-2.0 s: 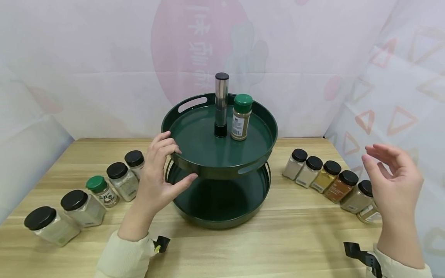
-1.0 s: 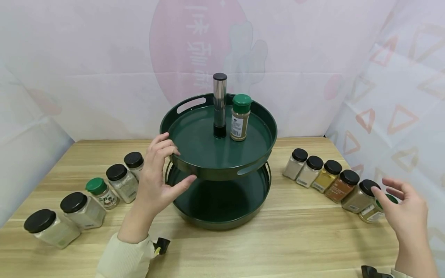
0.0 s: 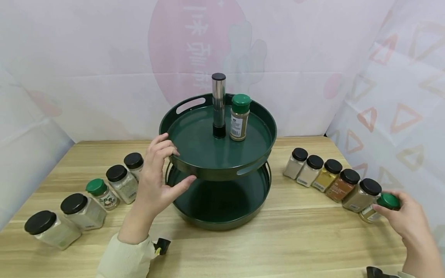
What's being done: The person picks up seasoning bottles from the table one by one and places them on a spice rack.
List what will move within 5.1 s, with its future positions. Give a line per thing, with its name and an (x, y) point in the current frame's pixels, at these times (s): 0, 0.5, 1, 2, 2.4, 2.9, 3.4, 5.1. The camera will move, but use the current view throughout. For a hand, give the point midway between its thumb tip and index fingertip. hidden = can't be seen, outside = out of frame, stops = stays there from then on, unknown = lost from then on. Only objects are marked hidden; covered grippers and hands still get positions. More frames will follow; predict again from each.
green-capped spice bottle: (378, 208) (381, 208) (390, 202) (397, 186) (387, 177) (362, 158) (334, 133) hidden
right hand: (372, 196) (373, 196) (382, 189) (390, 172) (378, 164) (352, 145) (326, 120) unknown

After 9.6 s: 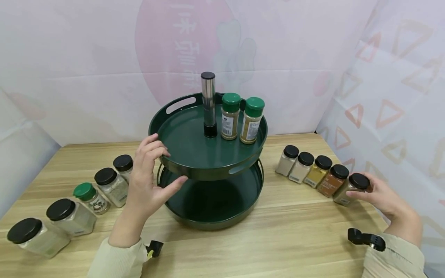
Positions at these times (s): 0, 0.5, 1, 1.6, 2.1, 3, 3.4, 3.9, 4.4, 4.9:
black-lidded square jar of tan-brown powder: (351, 190) (351, 190) (352, 189) (358, 183) (363, 179) (360, 172) (336, 167) (308, 155) (287, 139) (272, 124)
right hand: (340, 186) (340, 187) (342, 185) (346, 178) (352, 174) (350, 166) (327, 160) (299, 148) (279, 128) (265, 115)

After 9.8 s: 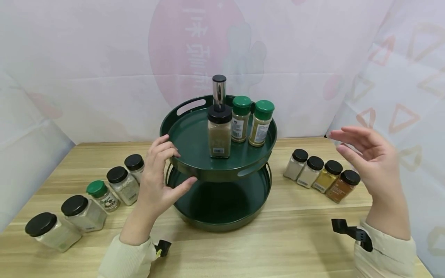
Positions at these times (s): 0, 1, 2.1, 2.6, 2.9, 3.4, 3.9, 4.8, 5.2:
black-lidded square jar with orange-red label: (343, 187) (343, 187) (343, 187) (343, 187) (343, 187) (343, 187) (346, 186) (354, 179) (354, 177)
right hand: (333, 140) (339, 165) (338, 182) (335, 184) (334, 185) (334, 185) (336, 181) (345, 173) (345, 173)

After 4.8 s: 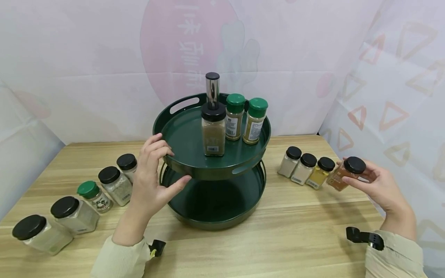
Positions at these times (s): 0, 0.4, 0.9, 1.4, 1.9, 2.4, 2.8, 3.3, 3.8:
black-lidded square jar with orange-red label: (346, 175) (346, 173) (344, 172) (332, 170) (322, 162) (311, 155) (298, 144) (293, 129) hidden
right hand: (337, 170) (337, 169) (335, 169) (324, 167) (314, 159) (303, 151) (290, 138) (284, 122) unknown

